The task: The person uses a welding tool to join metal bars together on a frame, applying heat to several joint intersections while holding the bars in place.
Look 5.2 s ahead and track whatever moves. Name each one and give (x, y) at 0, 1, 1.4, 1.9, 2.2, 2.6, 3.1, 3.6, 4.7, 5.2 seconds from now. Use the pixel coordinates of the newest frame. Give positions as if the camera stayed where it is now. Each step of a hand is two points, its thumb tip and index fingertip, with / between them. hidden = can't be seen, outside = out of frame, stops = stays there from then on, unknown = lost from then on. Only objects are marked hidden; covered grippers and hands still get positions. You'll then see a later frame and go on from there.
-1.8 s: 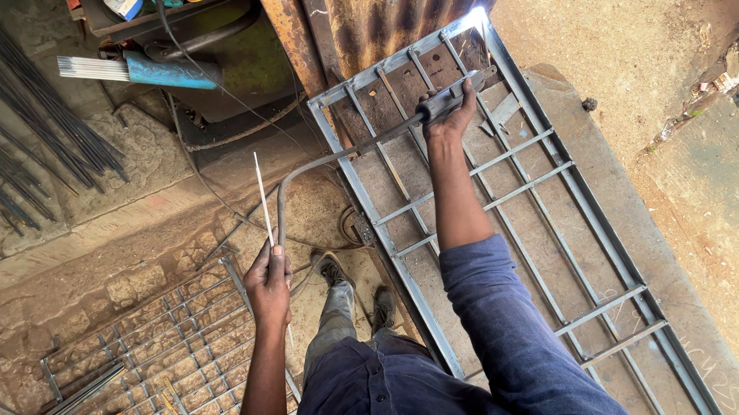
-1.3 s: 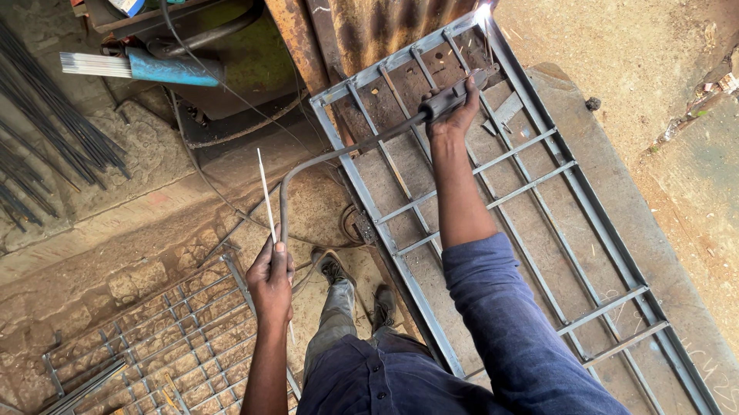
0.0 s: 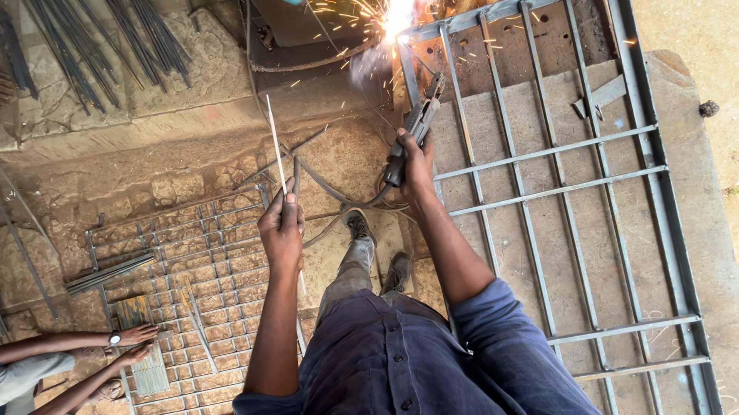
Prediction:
black welding electrode holder: (415, 129) (421, 120) (418, 120) (416, 120) (414, 118) (412, 117) (412, 119) (411, 116) stops
thin white welding rod: (284, 187) (267, 200) (268, 201) (269, 200) (269, 200) (276, 196) (302, 187) (307, 184) stops
left hand: (293, 196)/(291, 181) (277, 208)/(274, 193) (277, 209)/(274, 194) (279, 209)/(276, 194) (278, 208)/(276, 192) (284, 206)/(282, 190) (308, 197)/(307, 180) (313, 193)/(312, 174) stops
right hand: (400, 132)/(415, 124) (410, 120)/(418, 119) (408, 118)/(415, 118) (407, 119)/(415, 117) (404, 117)/(412, 116) (400, 116)/(409, 114) (399, 119)/(409, 115) (397, 119)/(410, 111) (398, 118)/(399, 121) (393, 119)/(404, 115)

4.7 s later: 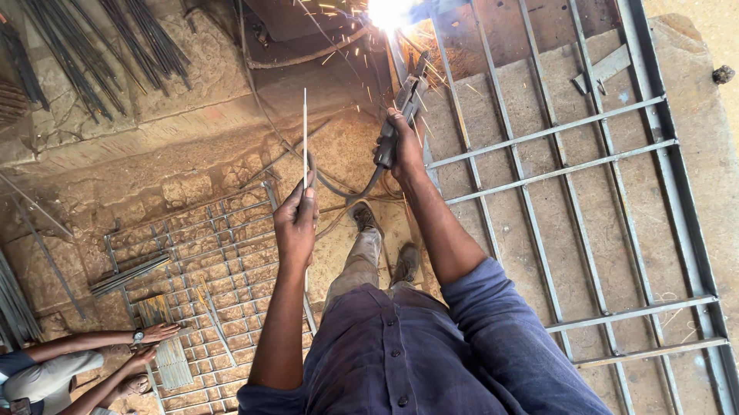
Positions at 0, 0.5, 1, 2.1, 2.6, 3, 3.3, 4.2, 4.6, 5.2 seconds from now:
black welding electrode holder: (402, 110) (398, 110) (397, 107) (402, 112) (401, 114) (401, 114) (396, 110) (402, 106) (483, 153) (585, 343)
thin white welding rod: (305, 184) (305, 182) (304, 181) (307, 183) (307, 184) (306, 184) (305, 184) (304, 181) (290, 163) (374, 130)
left hand: (312, 193)/(310, 175) (311, 191)/(309, 173) (310, 189)/(310, 174) (313, 192)/(311, 174) (314, 192)/(312, 174) (312, 192)/(310, 174) (311, 192)/(309, 173) (308, 190)/(308, 177) (299, 176)/(304, 166) (364, 144)/(376, 137)
right hand: (391, 111)/(393, 114) (385, 114)/(398, 108) (385, 113)/(399, 106) (387, 117)/(400, 113) (389, 118)/(402, 111) (385, 118)/(404, 104) (382, 116)/(401, 103) (388, 112)/(401, 103) (474, 176)/(488, 151) (581, 369)/(552, 333)

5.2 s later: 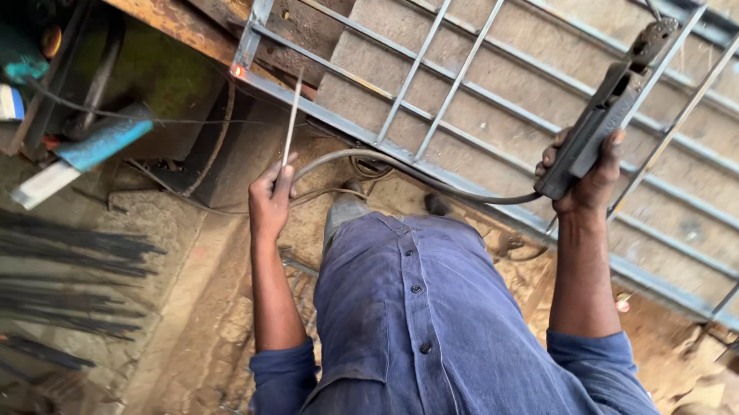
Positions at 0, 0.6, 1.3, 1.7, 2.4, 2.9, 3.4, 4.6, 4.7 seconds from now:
black welding electrode holder: (603, 115) (466, 238) (429, 228) (423, 222) (421, 217) (420, 215) (419, 216) (457, 229) (454, 227)
thin white welding rod: (286, 156) (317, 160) (316, 165) (323, 160) (322, 161) (323, 160) (324, 161) (331, 173) (333, 173)
left hand: (291, 172)/(295, 159) (315, 170)/(319, 157) (316, 174)/(317, 158) (317, 174)/(318, 159) (318, 172)/(318, 164) (318, 173)/(318, 164) (318, 176)/(316, 173) (328, 183)/(331, 170) (328, 184)/(331, 171)
right hand: (621, 137)/(573, 138) (430, 279)/(490, 235) (403, 274)/(447, 224) (398, 268)/(441, 217) (398, 261)/(439, 212) (399, 261)/(440, 212) (399, 260)/(438, 210) (429, 269)/(477, 227) (427, 268)/(474, 224)

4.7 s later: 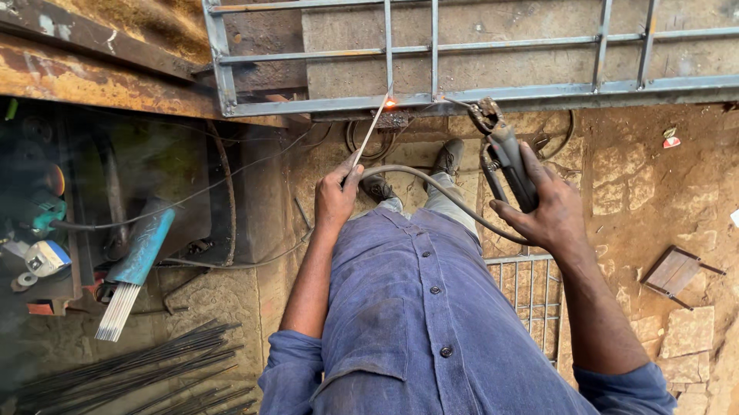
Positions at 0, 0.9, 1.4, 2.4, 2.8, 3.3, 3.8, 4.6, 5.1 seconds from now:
black welding electrode holder: (505, 153) (497, 149) (498, 148) (497, 144) (505, 136) (683, 13) outside outside outside
thin white welding rod: (359, 156) (362, 150) (362, 148) (361, 148) (349, 151) (302, 100) outside (353, 10) (355, 5)
left hand: (359, 169)/(355, 155) (362, 166)/(358, 152) (362, 165)/(359, 161) (361, 166)/(359, 156) (350, 160)/(346, 147) (314, 123)/(307, 103) (351, 0)/outside (359, 2)/outside outside
right hand: (493, 207)/(525, 142) (488, 203)/(519, 138) (489, 201)/(519, 136) (487, 196)/(518, 134) (495, 190)/(528, 120) (622, 72)/outside outside outside outside

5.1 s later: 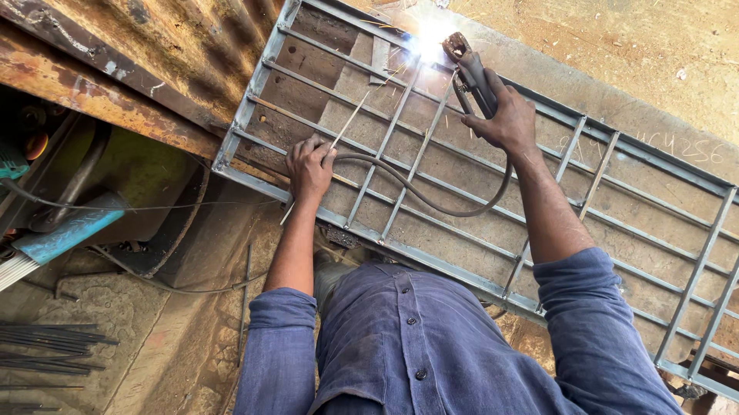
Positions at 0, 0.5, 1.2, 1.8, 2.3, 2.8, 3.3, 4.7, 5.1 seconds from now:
black welding electrode holder: (472, 77) (470, 77) (467, 77) (469, 80) (507, 102) (498, 100) (497, 100) (515, 102) (607, 150)
thin white welding rod: (328, 154) (326, 155) (326, 156) (325, 157) (326, 158) (326, 159) (326, 161) (328, 159) (332, 175)
left hand: (334, 153)/(330, 145) (333, 152)/(328, 146) (333, 153)/(329, 146) (333, 155)/(330, 148) (333, 155)/(330, 147) (333, 156)/(328, 149) (334, 156)/(329, 149) (334, 159)/(332, 153) (338, 174)/(335, 168)
right hand: (464, 123)/(491, 73) (463, 123)/(489, 70) (459, 123)/(485, 69) (459, 124)/(485, 70) (490, 144)/(525, 97) (483, 143)/(516, 95) (484, 143)/(515, 95) (497, 142)/(531, 95) (575, 170)/(632, 140)

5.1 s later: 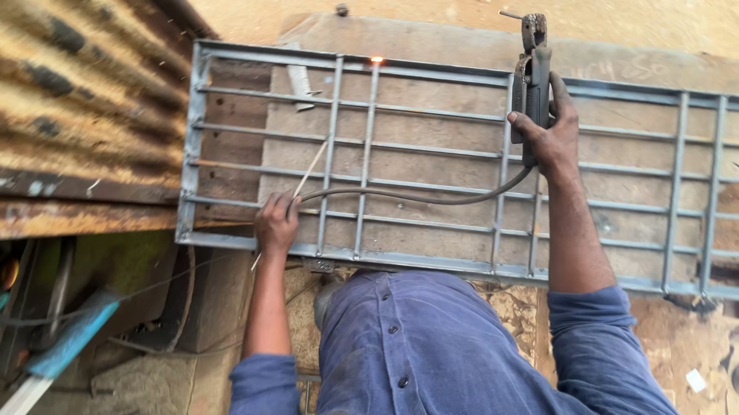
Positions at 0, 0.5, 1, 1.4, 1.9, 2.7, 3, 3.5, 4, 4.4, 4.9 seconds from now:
black welding electrode holder: (533, 90) (544, 121) (539, 123) (536, 125) (535, 123) (535, 122) (535, 121) (549, 120) (559, 131) stops
thin white welding rod: (292, 201) (343, 177) stops
left hand: (297, 199)/(293, 193) (347, 177)/(345, 171) (357, 186)/(359, 174) (355, 184)/(364, 175) (356, 180)/(360, 175) (350, 180)/(354, 178) (350, 181)/(353, 176) (354, 177)/(355, 175) (351, 180)/(351, 174) stops
right hand: (511, 120)/(553, 73) (521, 158)/(566, 118) (517, 158)/(555, 119) (515, 159)/(552, 120) (514, 160)/(551, 120) (515, 158)/(552, 117) (517, 156)/(552, 120) (525, 153)/(568, 115) (538, 159)/(581, 131) (533, 160)/(574, 129) (533, 160)/(574, 128)

